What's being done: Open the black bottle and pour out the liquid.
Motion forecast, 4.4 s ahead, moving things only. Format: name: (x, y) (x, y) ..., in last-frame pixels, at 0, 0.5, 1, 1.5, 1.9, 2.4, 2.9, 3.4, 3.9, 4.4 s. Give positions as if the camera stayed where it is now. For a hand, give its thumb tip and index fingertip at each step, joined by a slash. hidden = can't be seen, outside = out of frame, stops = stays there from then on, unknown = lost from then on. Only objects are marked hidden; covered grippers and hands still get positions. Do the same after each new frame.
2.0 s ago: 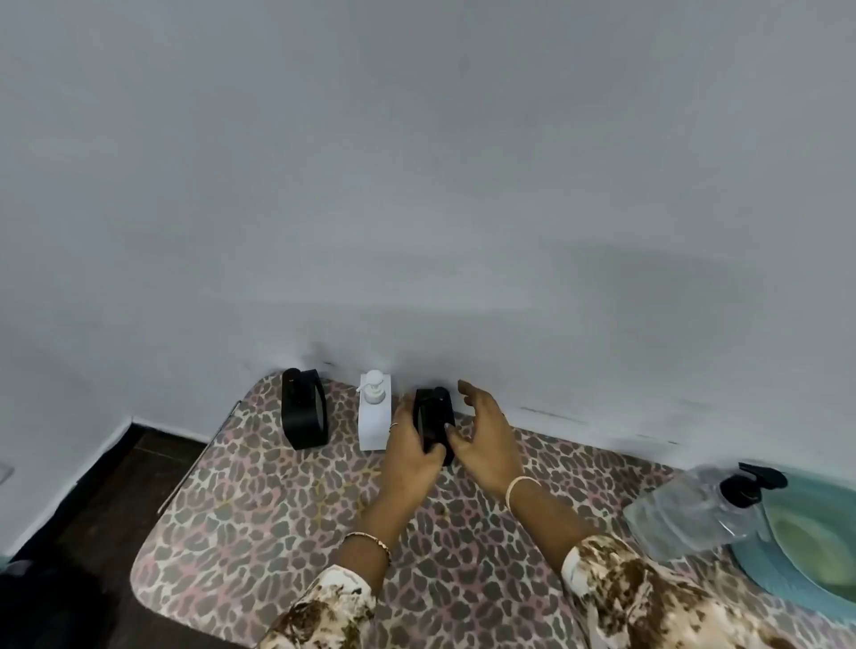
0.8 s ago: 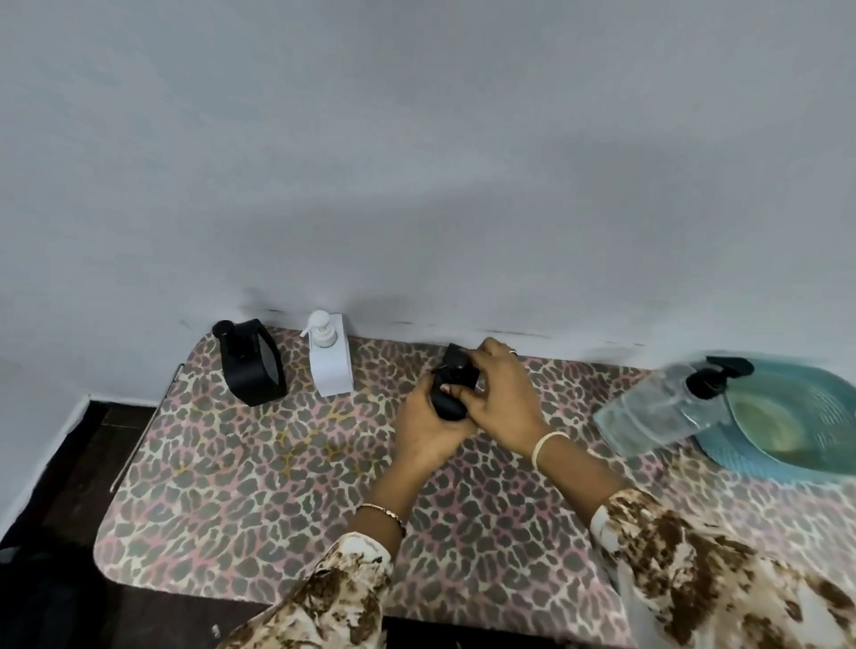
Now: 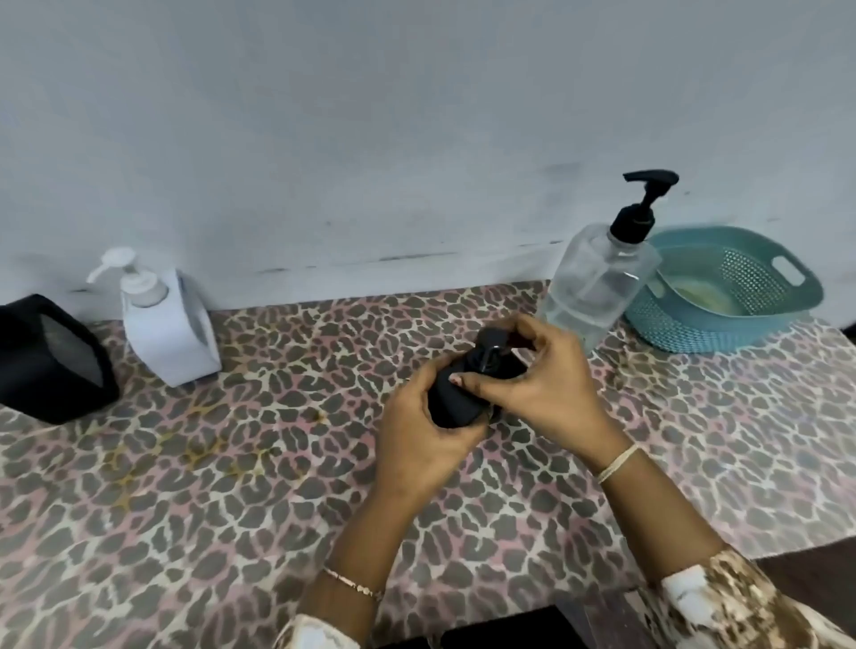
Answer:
black square bottle with clear window: (468, 391) (474, 412) (470, 404) (465, 399) (466, 397) (468, 396) (451, 396) (434, 388) (434, 392) (428, 394)
black pump head with short tube: (490, 353) (492, 343) (495, 350) (493, 349) (492, 347) (498, 338) (668, 313) (569, 414) (556, 420) (558, 434)
left hand: (502, 415)/(471, 359) (492, 426)/(461, 385) (479, 439)/(455, 392) (483, 442)/(450, 384) (488, 441)/(451, 386) (485, 440)/(448, 386) (465, 445)/(404, 389) (440, 429)/(391, 388) (456, 419)/(358, 365) (581, 333)/(525, 249)
right hand: (456, 377)/(480, 340) (485, 385)/(486, 335) (474, 386)/(499, 360) (465, 374)/(505, 346) (465, 368)/(506, 349) (474, 371)/(500, 348) (654, 334)/(701, 294) (550, 434)/(585, 423) (537, 423)/(574, 405) (633, 278)/(686, 243)

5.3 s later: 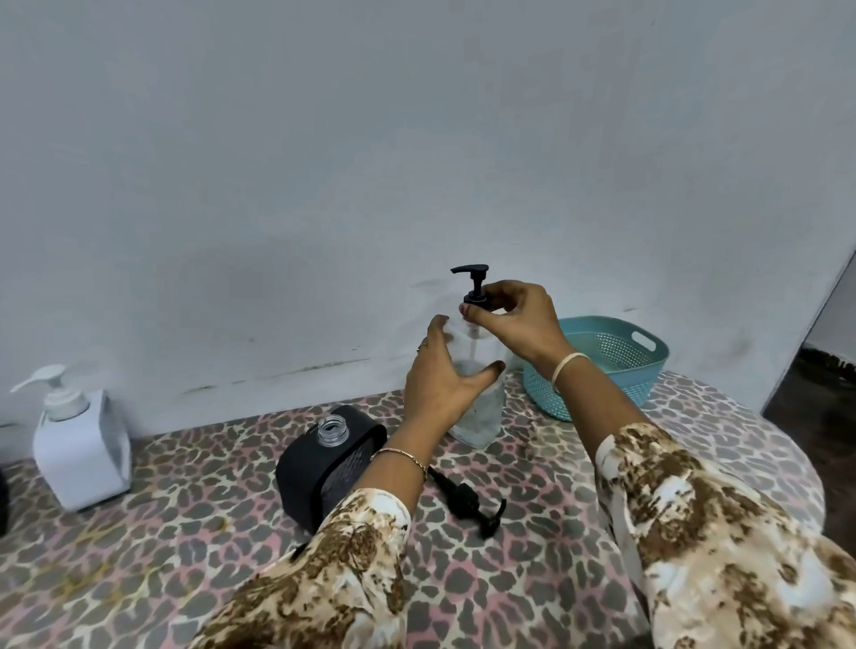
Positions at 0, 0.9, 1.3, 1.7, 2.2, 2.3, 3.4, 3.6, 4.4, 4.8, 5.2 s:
large transparent bottle: (476, 377) (486, 395) stops
black pump head with long tube: (477, 294) (496, 306) (489, 309) (490, 309) (491, 307) (491, 307) (538, 217) (607, 172) (673, 418) (620, 485) (615, 488)
left hand: (504, 360)/(447, 313) (519, 380)/(455, 325) (520, 381)/(454, 325) (519, 382)/(453, 324) (516, 383)/(458, 323) (519, 382)/(459, 324) (511, 380)/(459, 325) (507, 382)/(460, 330) (486, 441)/(455, 386) (465, 484)/(434, 431) (451, 460)/(428, 412)
right hand: (459, 307)/(470, 299) (478, 325)/(485, 308) (475, 320)/(482, 312) (468, 316)/(486, 308) (470, 313)/(484, 306) (472, 316)/(490, 303) (515, 223)/(525, 216) (578, 173)/(591, 165) (643, 408)/(677, 411) (599, 488)/(623, 476) (553, 452)/(604, 415)

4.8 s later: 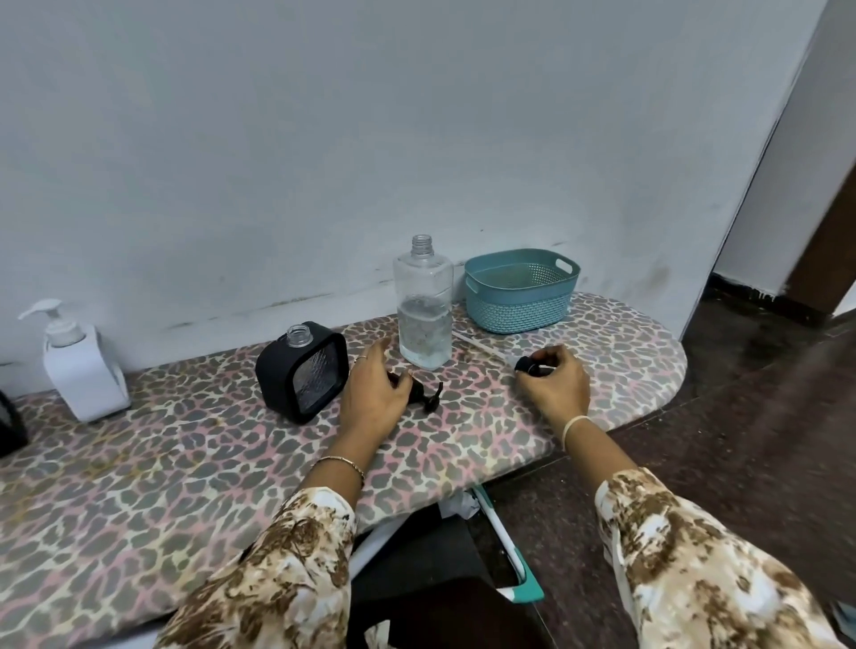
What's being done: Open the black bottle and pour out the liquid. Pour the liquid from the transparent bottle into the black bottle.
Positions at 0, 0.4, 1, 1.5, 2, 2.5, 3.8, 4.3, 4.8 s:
large transparent bottle: (424, 306) (424, 306) (424, 307) (423, 305) (415, 305) (368, 306) (377, 324) stops
black pump head with long tube: (530, 365) (521, 367) (509, 370) stops
left hand: (410, 373)/(384, 337) (396, 351)/(376, 318) (326, 340)/(275, 306) (327, 384)/(284, 336) (313, 387)/(273, 342) (309, 384)/(262, 350) stops
right hand: (516, 372)/(533, 361) (479, 345)/(518, 315) (400, 316)/(446, 285) (394, 311)/(430, 284) (388, 306)/(420, 285) (362, 328)/(375, 278) (386, 325)/(357, 294) (386, 318)/(354, 290) (388, 314)/(353, 289)

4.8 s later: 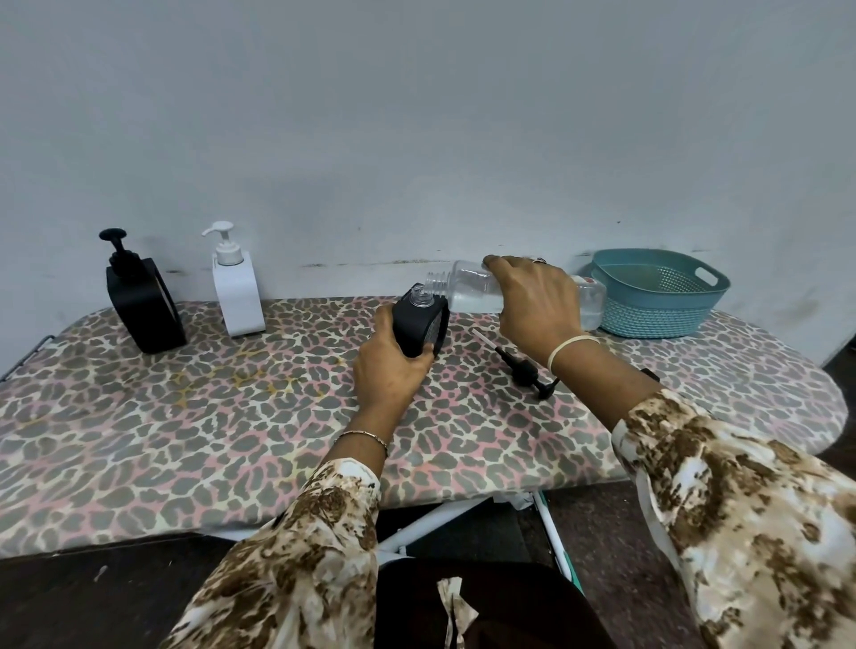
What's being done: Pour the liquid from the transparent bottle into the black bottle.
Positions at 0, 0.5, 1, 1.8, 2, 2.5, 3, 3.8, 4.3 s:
left hand: (430, 342)/(391, 304) (433, 343)/(396, 304) (433, 346)/(400, 310) (433, 359)/(396, 312) stops

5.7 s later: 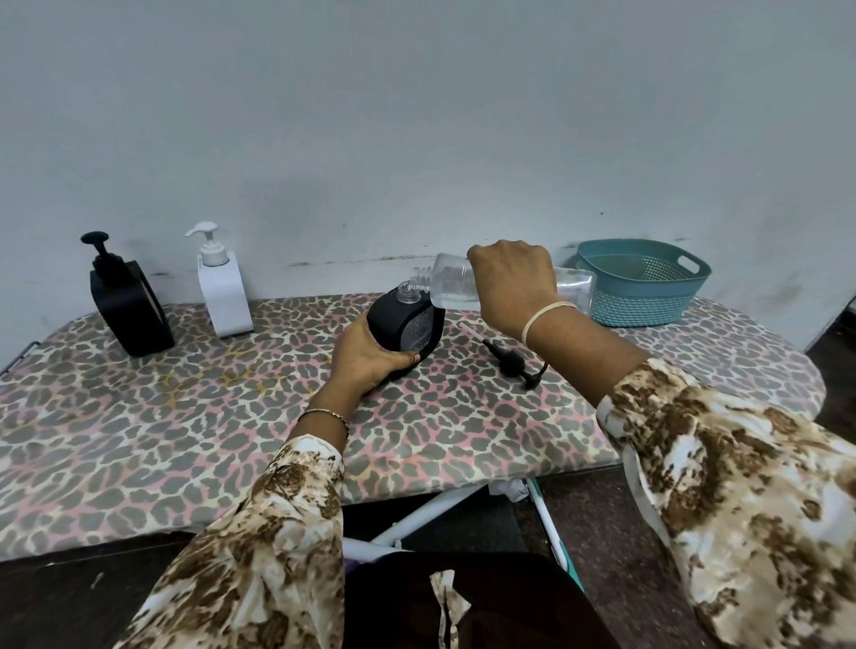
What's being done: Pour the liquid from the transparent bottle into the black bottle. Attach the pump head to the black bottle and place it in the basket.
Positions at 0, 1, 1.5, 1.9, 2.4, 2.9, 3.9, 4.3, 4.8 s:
large transparent bottle: (504, 286) (505, 285) (505, 285) (505, 286) (504, 286) (495, 287) (556, 288) (558, 286) (545, 287)
left hand: (418, 361)/(387, 316) (418, 359)/(386, 318) (417, 359)/(387, 319) (419, 360)/(387, 320) (418, 360)/(385, 320) (417, 358)/(387, 320) (419, 355)/(384, 314) (419, 354)/(383, 316) (414, 348)/(367, 332)
right hand: (502, 279)/(483, 264) (502, 275)/(482, 262) (502, 276)/(483, 263) (502, 277)/(481, 264) (503, 276)/(484, 264) (493, 299)/(488, 266) (520, 289)/(562, 278) (512, 307)/(592, 295) (500, 370)/(538, 369)

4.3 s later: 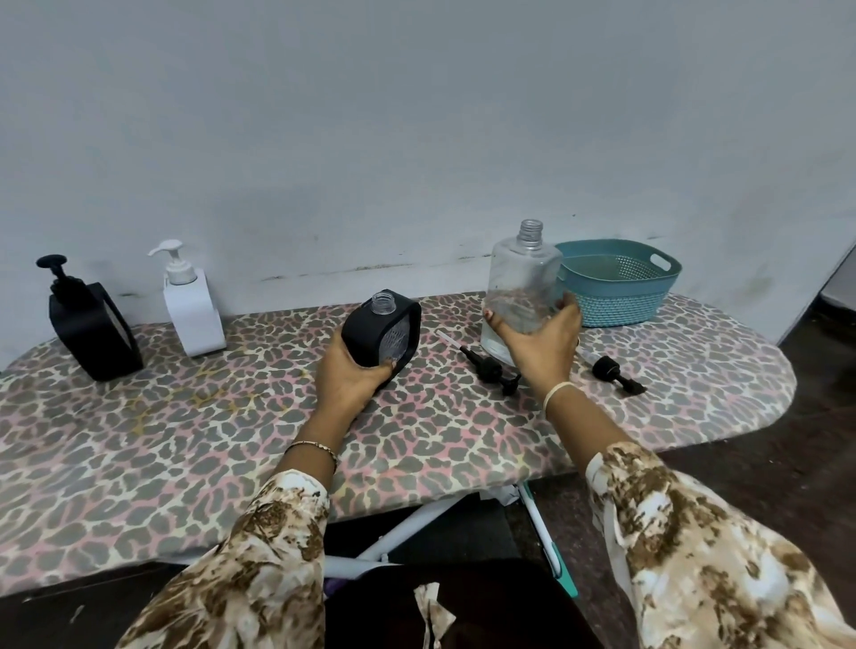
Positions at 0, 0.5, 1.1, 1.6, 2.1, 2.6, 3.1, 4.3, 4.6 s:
black pump head with short tube: (490, 371) (489, 371) (489, 366) (498, 253) (408, 237) (395, 257) (390, 292) stops
left hand: (395, 365)/(358, 327) (389, 359)/(341, 345) (381, 367)/(345, 341) stops
right hand: (486, 313)/(564, 298) (477, 377)/(516, 374) (468, 365)/(489, 357) (492, 257)/(516, 241) (404, 237)/(412, 228) (392, 261)/(398, 249) (392, 306)/(392, 290) (376, 289)/(396, 283) (380, 290)/(393, 285)

